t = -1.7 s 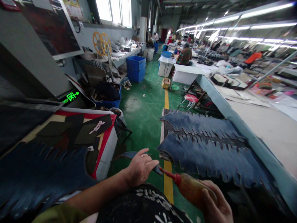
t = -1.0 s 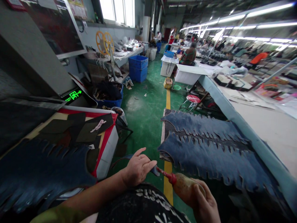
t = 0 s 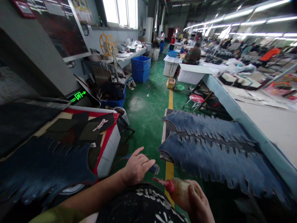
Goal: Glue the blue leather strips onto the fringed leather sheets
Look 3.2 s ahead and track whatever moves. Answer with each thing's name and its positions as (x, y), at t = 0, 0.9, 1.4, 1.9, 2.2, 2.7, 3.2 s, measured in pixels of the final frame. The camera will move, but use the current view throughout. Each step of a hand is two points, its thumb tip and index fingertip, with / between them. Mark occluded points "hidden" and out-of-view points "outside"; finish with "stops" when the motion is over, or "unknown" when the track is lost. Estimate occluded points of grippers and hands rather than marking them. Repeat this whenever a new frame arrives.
amber glue bottle with red nozzle: (180, 192) (172, 188) (158, 173) (118, 173) (93, 173) (70, 184) (75, 175)
blue leather strip: (128, 159) (109, 179) (121, 184) (96, 164) (87, 154) (59, 180) (70, 188)
left hand: (148, 168)/(156, 163) (138, 179)/(145, 172) (117, 185)/(124, 176) (100, 150)/(106, 149) (65, 150)/(74, 147) (41, 194)/(53, 186) (62, 192)/(60, 193)
right hand: (191, 186)/(186, 182) (181, 185)/(177, 181) (166, 173)/(165, 170) unknown

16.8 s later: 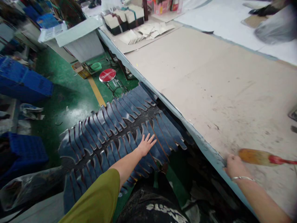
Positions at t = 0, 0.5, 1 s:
left hand: (147, 149)/(157, 141) (149, 150)/(160, 144) (157, 146)/(167, 137)

